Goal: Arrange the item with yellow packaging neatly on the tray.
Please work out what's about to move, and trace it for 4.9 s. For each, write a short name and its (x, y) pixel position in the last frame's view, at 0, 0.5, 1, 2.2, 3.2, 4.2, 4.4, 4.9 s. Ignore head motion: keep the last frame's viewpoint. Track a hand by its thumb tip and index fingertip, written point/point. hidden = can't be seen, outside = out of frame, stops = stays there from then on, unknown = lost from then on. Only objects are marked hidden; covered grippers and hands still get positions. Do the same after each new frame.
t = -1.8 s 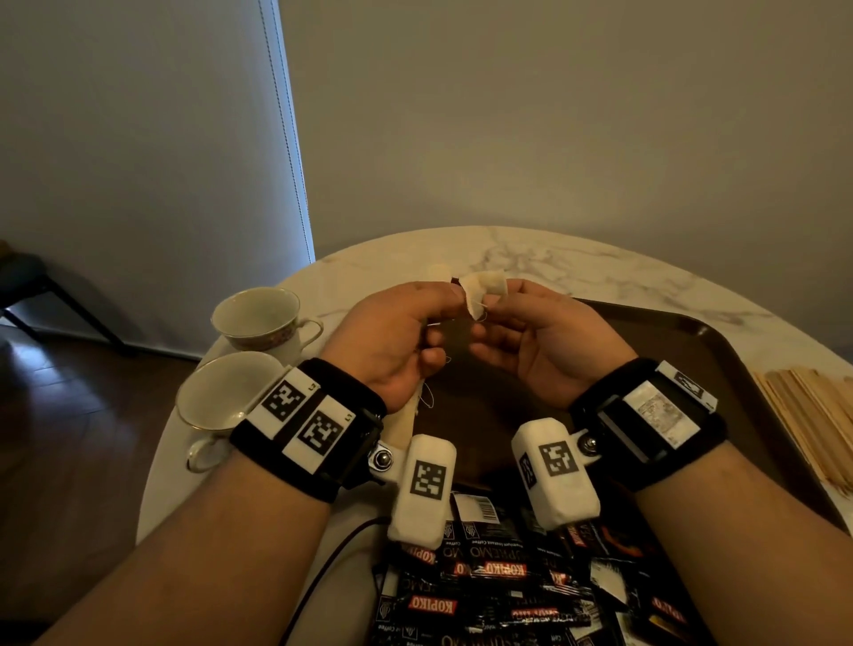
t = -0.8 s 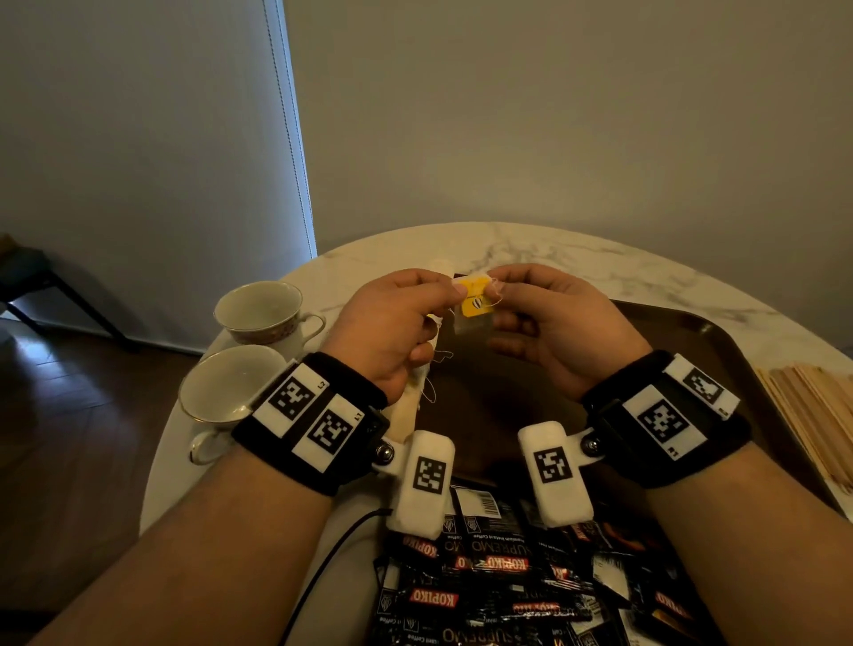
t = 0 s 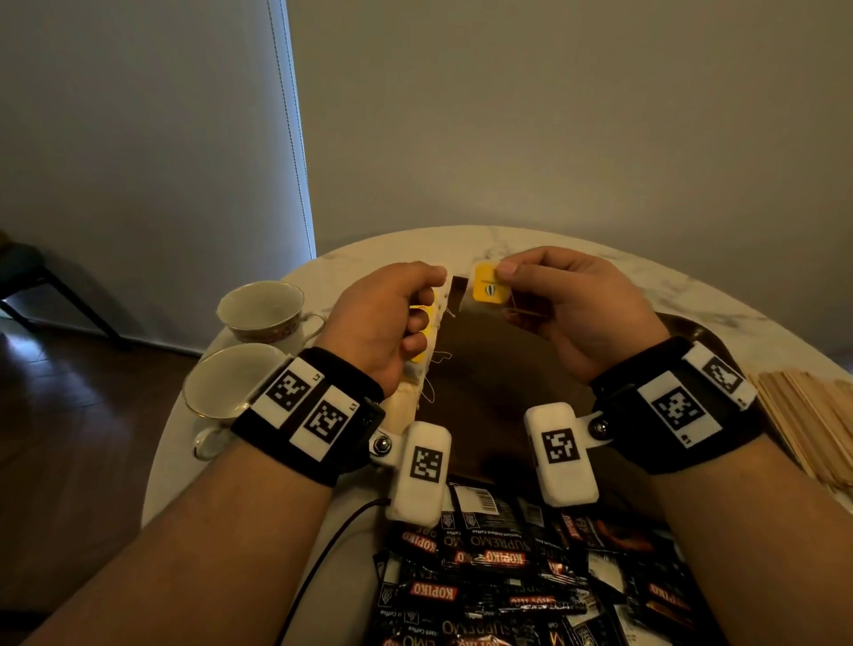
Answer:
tea bag with yellow tag: (488, 286) (448, 301) (396, 384) stops
plain white tea bag without tag: hidden hidden hidden hidden (367, 369) (428, 247) (414, 214) (414, 215)
left hand: (437, 274)/(434, 281) (444, 288)/(442, 288) (352, 336)/(385, 290) (358, 367)/(399, 325) (360, 325)/(367, 304) (424, 190)/(429, 196) (408, 155)/(416, 165) (406, 154)/(414, 168)
right hand: (499, 270)/(500, 273) (461, 314)/(461, 284) (416, 391)/(422, 377) (422, 412)/(414, 415) (389, 352)/(382, 357) (505, 251)/(499, 247) (500, 274)/(494, 269) (470, 243)/(471, 220)

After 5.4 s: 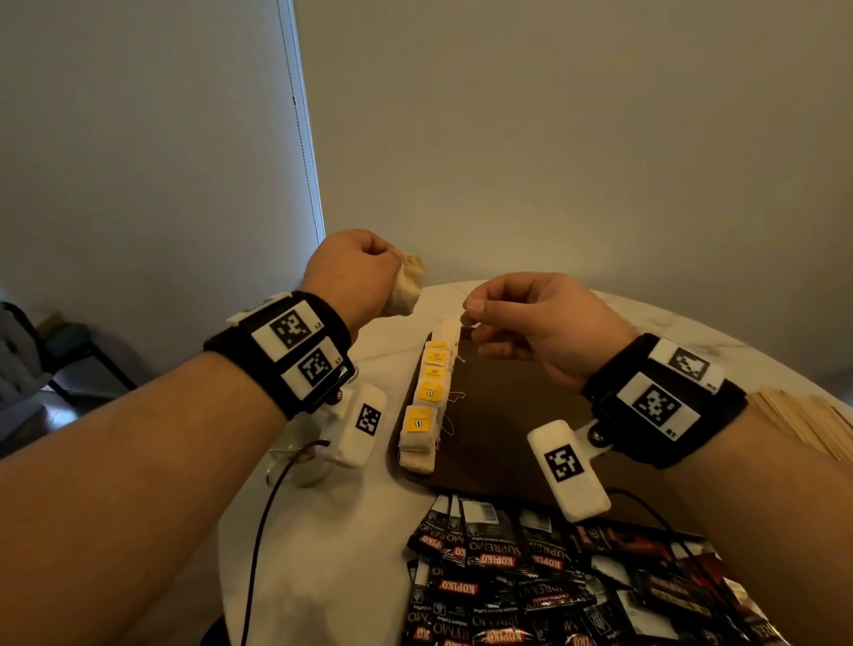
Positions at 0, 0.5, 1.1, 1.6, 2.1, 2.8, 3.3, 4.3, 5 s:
plain white tea bag without tag: (405, 285) (448, 301) (457, 304) (442, 335) stops
left hand: (397, 249)/(404, 256) (457, 267)/(453, 275) (451, 262)/(438, 277) (444, 275)/(430, 306) (447, 277)/(431, 296) (443, 285)/(421, 294) (445, 289)/(425, 300) (451, 312)/(426, 317) (446, 333)/(435, 337)
right hand: (470, 308)/(468, 306) (458, 294)/(462, 293) (468, 315)/(471, 303) (449, 330)/(450, 325) (457, 326)/(456, 334) (474, 326)/(469, 337) (469, 339)/(463, 351) (455, 358)/(449, 373) (457, 390)/(453, 412)

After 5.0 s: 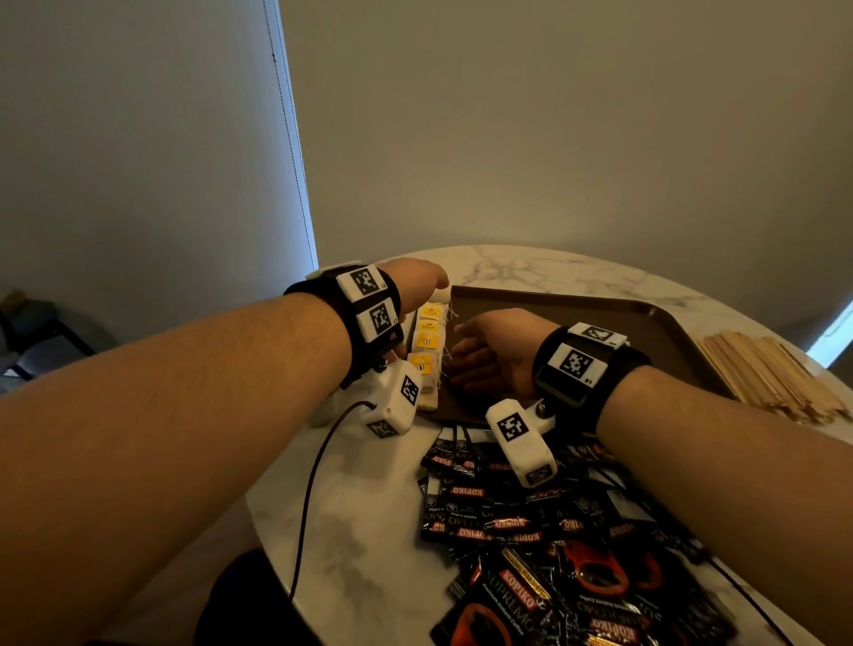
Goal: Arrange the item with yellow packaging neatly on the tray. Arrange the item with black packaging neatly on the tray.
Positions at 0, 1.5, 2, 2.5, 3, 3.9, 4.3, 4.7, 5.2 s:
bunch of black coffee sachets: hidden (483, 497) (483, 501) (460, 472) (446, 444) (511, 316) (537, 269) (517, 278) (494, 288)
left hand: (446, 282)/(434, 289) (495, 409)/(472, 397) (490, 623)/(446, 444) (446, 519)/(432, 443) (438, 477)/(435, 442) (509, 376)/(481, 321) (519, 308)/(525, 277) (520, 233)/(540, 253) (503, 262)/(513, 267)
right hand: (456, 335)/(452, 357) (518, 502)/(498, 424) (522, 571)/(463, 439) (472, 510)/(435, 433) (461, 450)/(427, 412) (513, 325)/(501, 270) (530, 284)/(536, 234) (520, 296)/(504, 238) (500, 319)/(494, 252)

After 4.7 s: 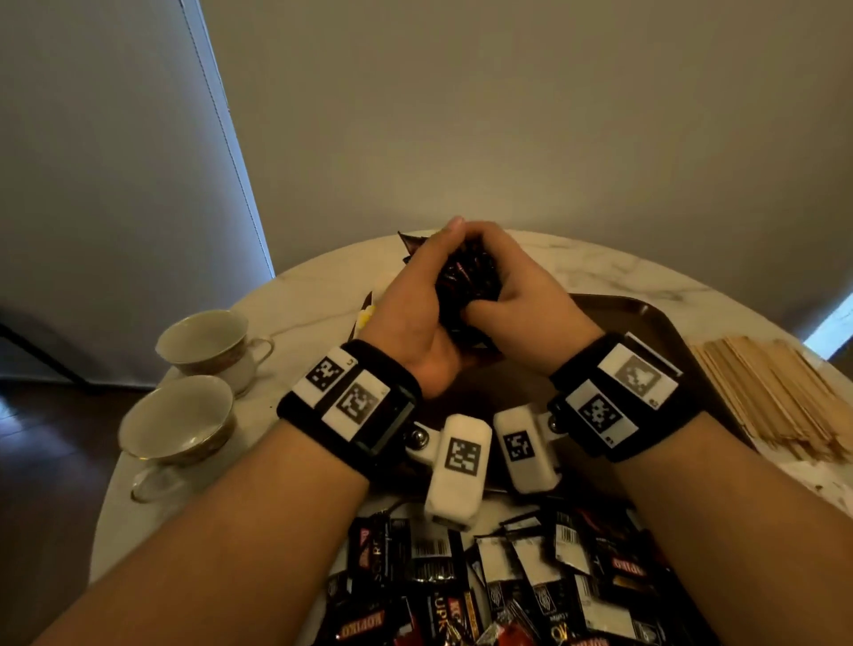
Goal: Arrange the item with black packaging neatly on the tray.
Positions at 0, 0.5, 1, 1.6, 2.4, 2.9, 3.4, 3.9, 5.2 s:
bunch of black coffee sachets: (465, 285) (430, 303) (441, 312) (429, 307) (418, 294) (425, 310) (414, 303) (403, 294) (356, 273)
black and red coffee sachet: hidden hidden hidden hidden (480, 289) (484, 311) (472, 303) (461, 284) (424, 290)
left hand: (463, 228)/(496, 250) (439, 269)/(460, 271) (452, 244)/(482, 271) (458, 317)/(481, 300) (453, 287)/(445, 280) (456, 335)/(464, 296) (440, 324)/(451, 296) (433, 310)/(433, 293) (380, 269)/(363, 264)
right hand: (468, 310)/(443, 234) (426, 354)/(428, 255) (420, 378)/(420, 260) (414, 374)/(409, 244) (476, 283)/(478, 275) (476, 274)/(481, 283) (483, 265)/(471, 271) (487, 263)/(475, 274) (443, 292)/(444, 296)

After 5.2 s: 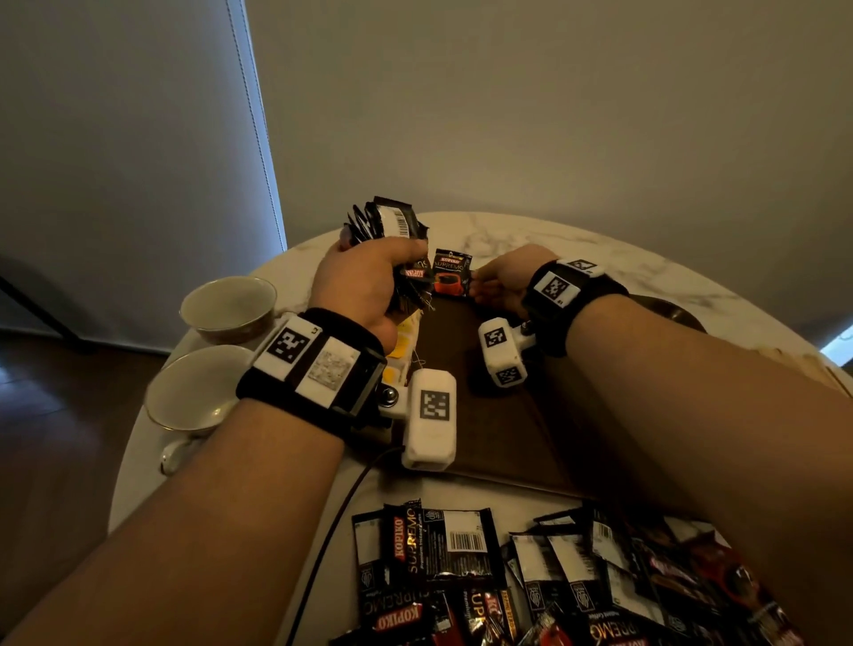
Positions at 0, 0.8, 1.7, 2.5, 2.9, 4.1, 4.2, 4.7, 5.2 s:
bunch of black coffee sachets: (393, 249) (420, 276) (439, 276) (402, 255) (387, 242) (454, 278) (455, 278) (436, 273) (431, 269)
black and red coffee sachet: hidden (503, 222) (491, 271) (496, 245) (461, 285) hidden hidden hidden hidden
black and red coffee sachet: hidden hidden hidden hidden hidden hidden (478, 270) (474, 278) (497, 268)
left hand: (421, 247)/(400, 240) (437, 268)/(434, 267) (473, 300)/(465, 265) (437, 249)/(415, 244) (422, 238)/(395, 232) (484, 215)/(485, 259) (479, 211)/(478, 256) (471, 219)/(471, 253) (459, 286)/(445, 253)
right hand: (474, 277)/(473, 281) (528, 234)/(539, 219) (500, 257)/(488, 257) (514, 256)/(519, 250) (487, 291)/(487, 285) (489, 243)/(495, 282) (489, 261)/(495, 283) (463, 313)/(468, 267) (502, 269)/(498, 251)

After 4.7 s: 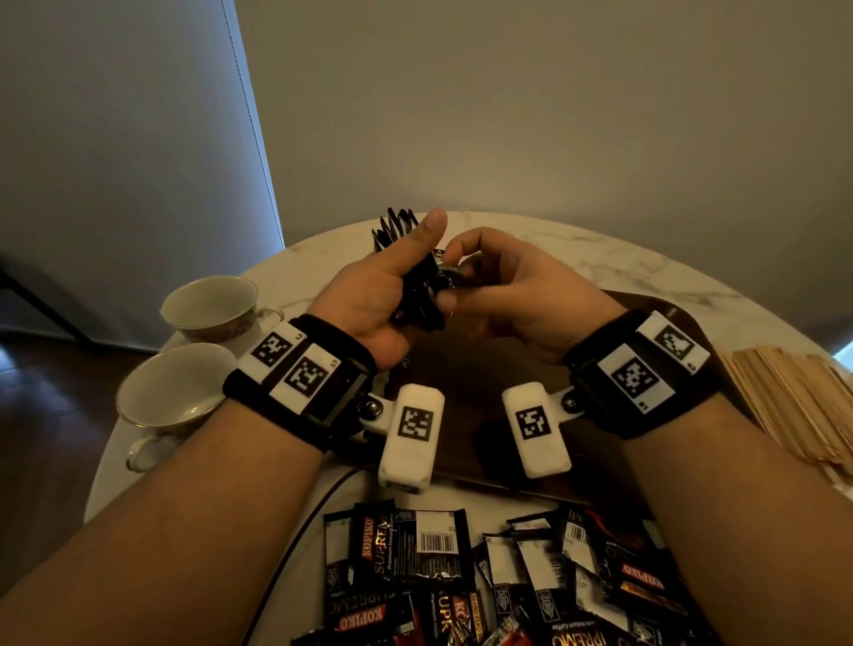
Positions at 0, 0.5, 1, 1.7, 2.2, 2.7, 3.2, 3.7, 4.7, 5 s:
bunch of black coffee sachets: (413, 270) (411, 268) (415, 277) (368, 262) (364, 253) (367, 254) (388, 275) (436, 294) (422, 284) (430, 289)
black and red coffee sachet: (450, 276) (478, 266) (474, 274) (473, 286) (438, 301) (437, 301) (437, 301) hidden hidden hidden
black and red coffee sachet: hidden hidden hidden hidden hidden hidden hidden (456, 295) (487, 276) (495, 276)
left hand: (444, 215)/(452, 251) (438, 283)/(426, 251) (444, 300)/(432, 265) (397, 269)/(377, 250) (393, 255)/(372, 241) (394, 253)/(374, 237) (414, 239)/(407, 249) (453, 282)/(453, 281) (444, 283)/(439, 248) (470, 285)/(454, 259)
right hand: (436, 310)/(444, 264) (479, 266)/(478, 248) (491, 243)/(495, 263) (491, 298)/(493, 288) (459, 303)/(460, 305) (463, 288)/(462, 294) (471, 283)/(468, 286) (466, 304)/(482, 292) (495, 276)/(491, 262) (499, 260)/(491, 255)

